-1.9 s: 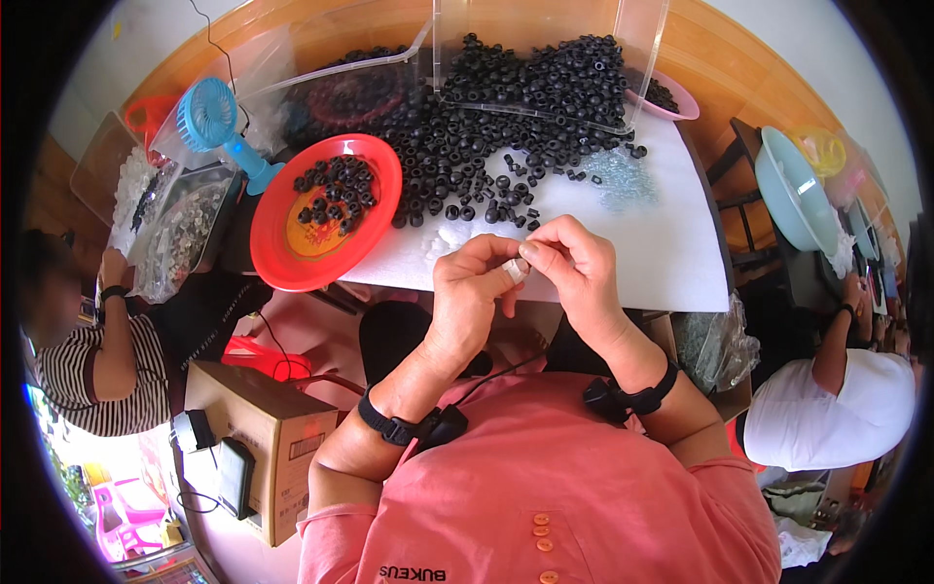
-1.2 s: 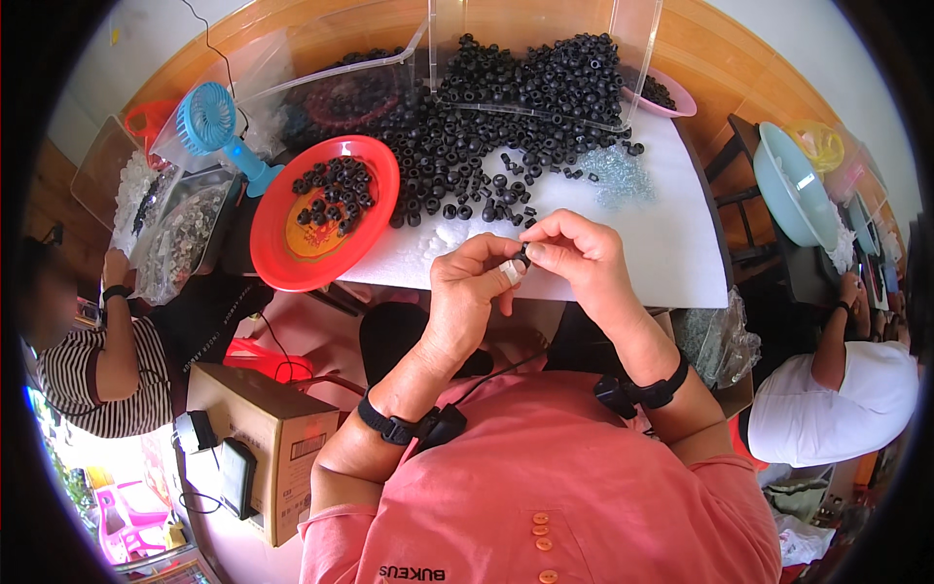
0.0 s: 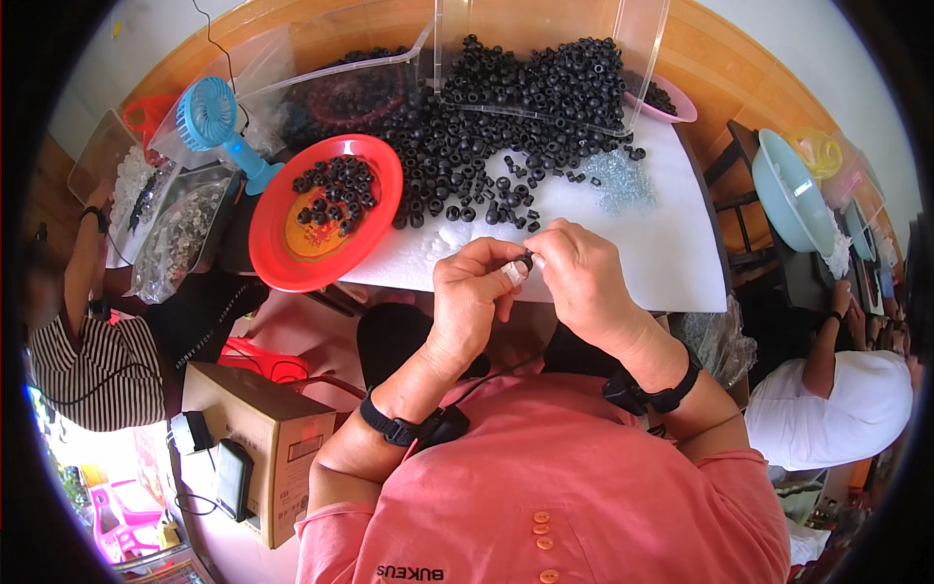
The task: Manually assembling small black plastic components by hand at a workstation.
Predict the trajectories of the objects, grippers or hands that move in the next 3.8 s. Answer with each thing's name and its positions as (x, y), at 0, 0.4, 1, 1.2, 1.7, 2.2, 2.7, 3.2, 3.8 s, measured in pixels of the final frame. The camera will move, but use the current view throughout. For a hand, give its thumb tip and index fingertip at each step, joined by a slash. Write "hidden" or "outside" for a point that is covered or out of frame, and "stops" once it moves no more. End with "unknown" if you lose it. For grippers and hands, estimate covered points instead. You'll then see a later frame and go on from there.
round black plastic housing: (524, 263) (527, 269) (529, 263) (529, 259) (522, 262) (523, 264) (524, 262) (532, 272) (548, 279)
left hand: (521, 265)/(522, 257) (522, 268)/(522, 261) (527, 263)/(525, 256) (525, 262)/(524, 256) (522, 262)/(520, 258) (522, 264)/(522, 260) (515, 258)/(520, 250) (528, 274)/(534, 278) (535, 289)/(538, 288)
right hand: (544, 260)/(540, 250) (548, 262)/(540, 255) (547, 259)/(546, 253) (549, 256)/(546, 248) (542, 263)/(537, 250) (547, 264)/(540, 253) (523, 270)/(530, 252) (529, 276)/(541, 261) (542, 292)/(562, 268)

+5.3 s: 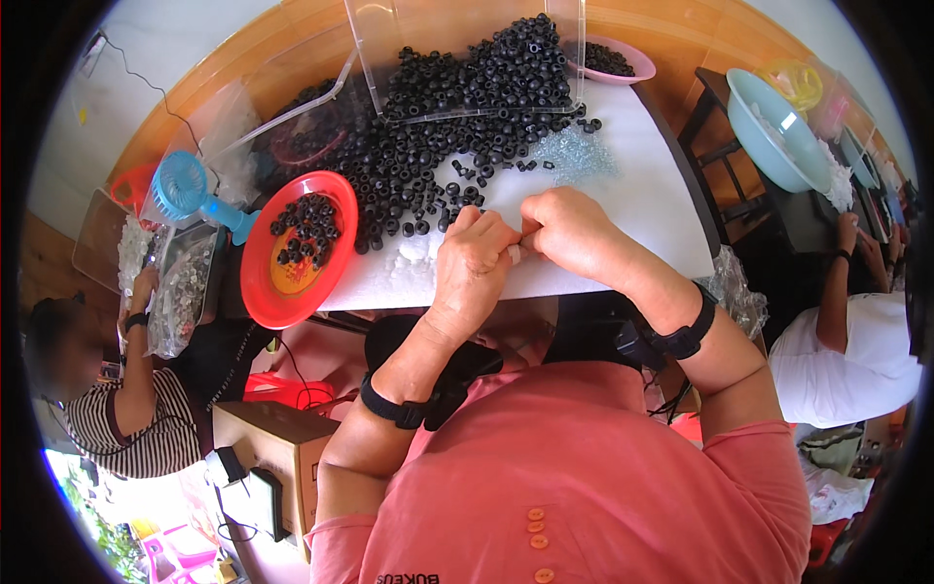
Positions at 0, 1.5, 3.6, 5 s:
left hand: (514, 250)/(516, 240) (517, 243)/(510, 240) (498, 236)/(500, 227) (509, 246)/(514, 241)
right hand: (534, 239)/(536, 240) (540, 233)/(535, 237) (522, 230)/(519, 230) (532, 240)/(535, 243)

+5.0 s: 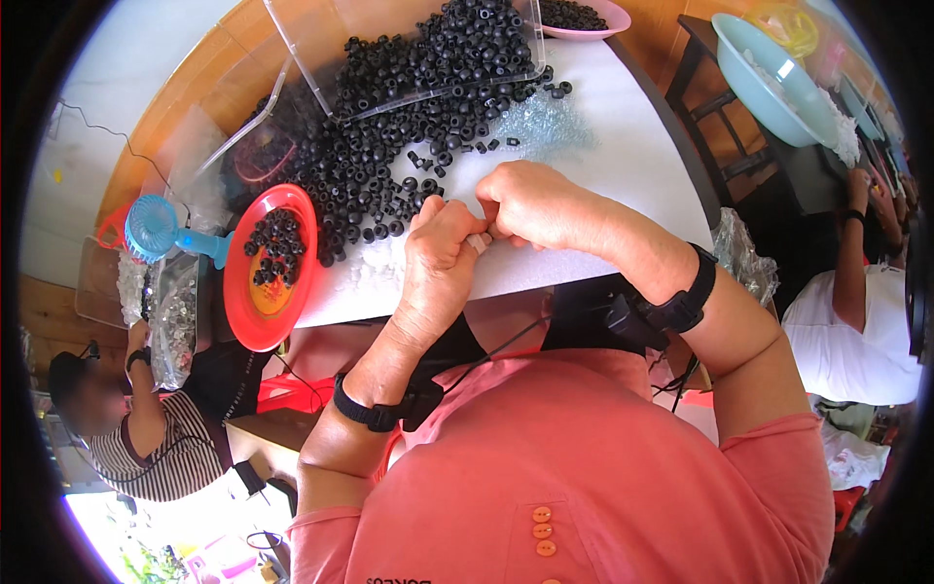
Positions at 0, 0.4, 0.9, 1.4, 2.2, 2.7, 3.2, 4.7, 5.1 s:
round black plastic housing: hidden hidden (494, 246) (499, 242) (467, 264) (461, 258) (464, 261) (453, 264) (446, 262)
left hand: (478, 235)/(482, 230) (480, 244)/(485, 240) (484, 259)/(483, 246) (460, 283)/(459, 270) (467, 268)/(473, 254) (459, 271)/(458, 247) (461, 271)/(462, 252) (443, 268)/(451, 249) (440, 268)/(449, 252)
right hand: (502, 227)/(506, 229) (495, 223)/(502, 223) (517, 224)/(520, 222) (507, 251)/(508, 238) (483, 272)/(481, 258) (483, 259)/(475, 252) (478, 268)/(468, 256) (512, 241)/(504, 238) (524, 234)/(521, 228)

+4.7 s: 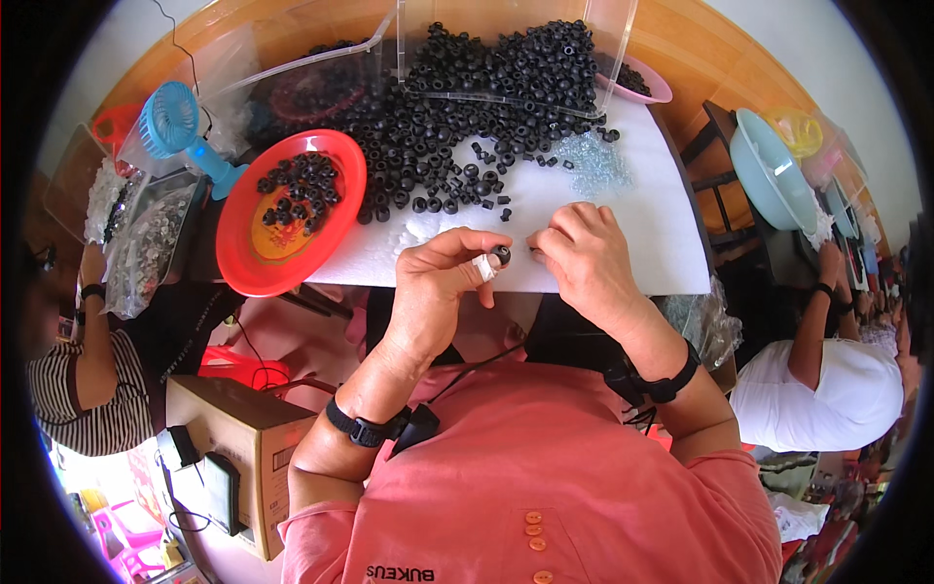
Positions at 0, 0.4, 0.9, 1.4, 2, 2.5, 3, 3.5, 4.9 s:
small black plastic plunger: (534, 250) (545, 245) (542, 245) (539, 232) (516, 243) (515, 250) (514, 250) hidden hidden
left hand: (492, 255)/(501, 241) (490, 254)/(498, 242) (493, 258)/(498, 245) (503, 254)/(514, 238) (504, 254)/(510, 244) (505, 259)/(509, 250) (506, 258)/(507, 251) (505, 257)/(507, 246) (310, 204)/(308, 189)
right hand: (546, 251)/(543, 245) (559, 246)/(558, 240) (546, 252)/(551, 244) (543, 240)/(552, 233) (522, 246)/(530, 239) (532, 253)/(528, 243) (531, 259)/(532, 251) (515, 280)/(524, 262) (595, 207)/(596, 201)

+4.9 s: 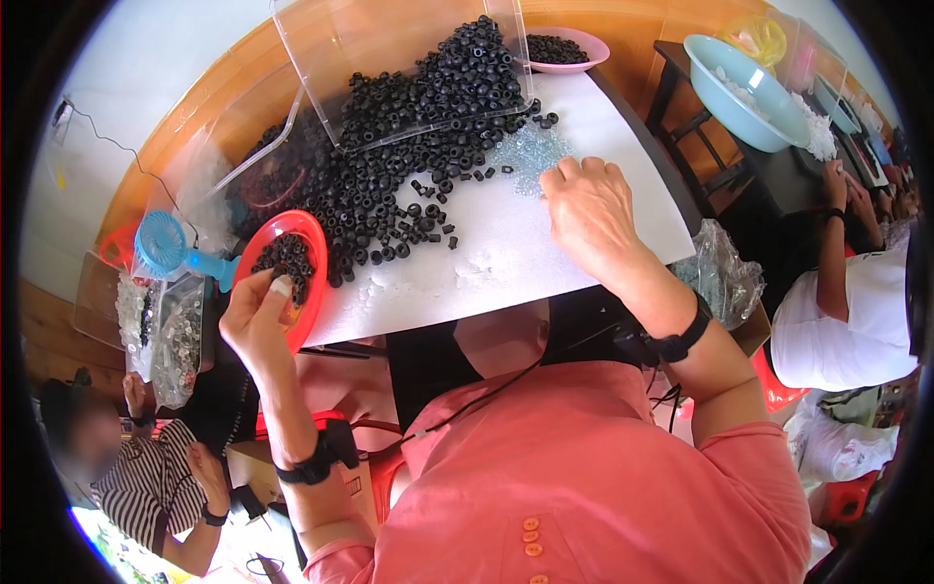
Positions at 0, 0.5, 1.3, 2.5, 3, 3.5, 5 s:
tiny metal spring: hidden hidden hidden hidden hidden (478, 272) (457, 280)
left hand: (288, 283)/(284, 271) (529, 237)/(519, 176) (463, 285)/(471, 253) (423, 215)/(422, 206) (457, 276)/(460, 258) (454, 283)/(458, 260) (469, 301)/(470, 280)
right hand: (546, 202)/(547, 196) (548, 220)/(546, 197) (527, 232)/(523, 227) (515, 257)/(520, 254) (521, 247)/(512, 246) (489, 264)/(483, 253) (467, 278)/(464, 267)

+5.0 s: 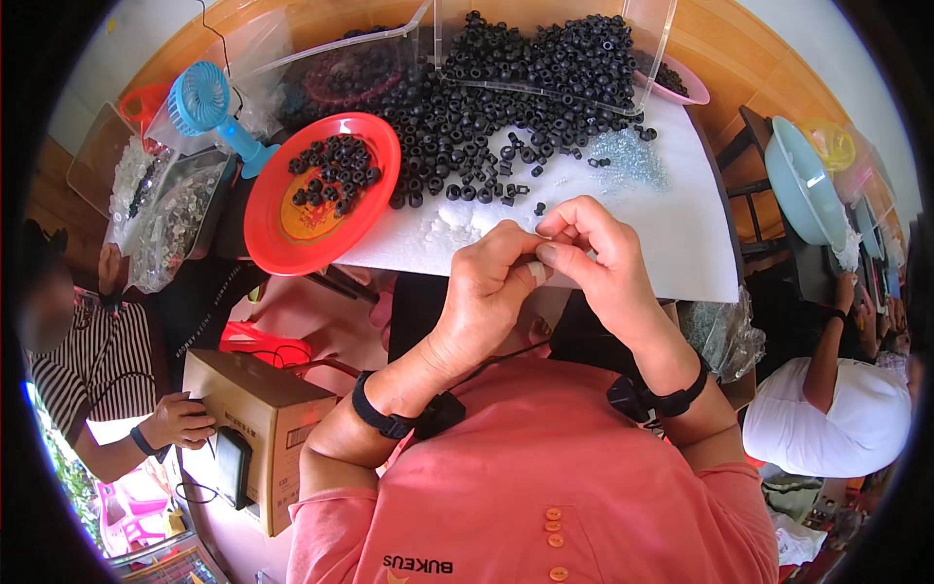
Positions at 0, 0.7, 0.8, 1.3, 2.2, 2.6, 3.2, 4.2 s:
round black plastic housing: hidden (513, 243) (484, 243) (488, 251) (527, 222) (530, 223) (522, 226) (518, 237)
small black plastic plunger: (540, 209) (540, 209) (540, 209) (539, 206) (538, 208) (533, 211) (531, 213) (523, 231)
left hand: (537, 271)/(547, 250) (509, 250)/(514, 232) (482, 250)/(487, 232) (485, 258)/(489, 239) (518, 224)/(528, 209) (524, 226)/(528, 213) (516, 232)/(521, 217) (515, 240)/(516, 231)
right hand: (548, 247)/(550, 234) (557, 262)/(550, 237) (594, 216)/(593, 206) (547, 210)/(552, 205) (545, 208)/(546, 201) (541, 211)/(538, 202) (540, 216)/(541, 206) (539, 236)/(537, 228)

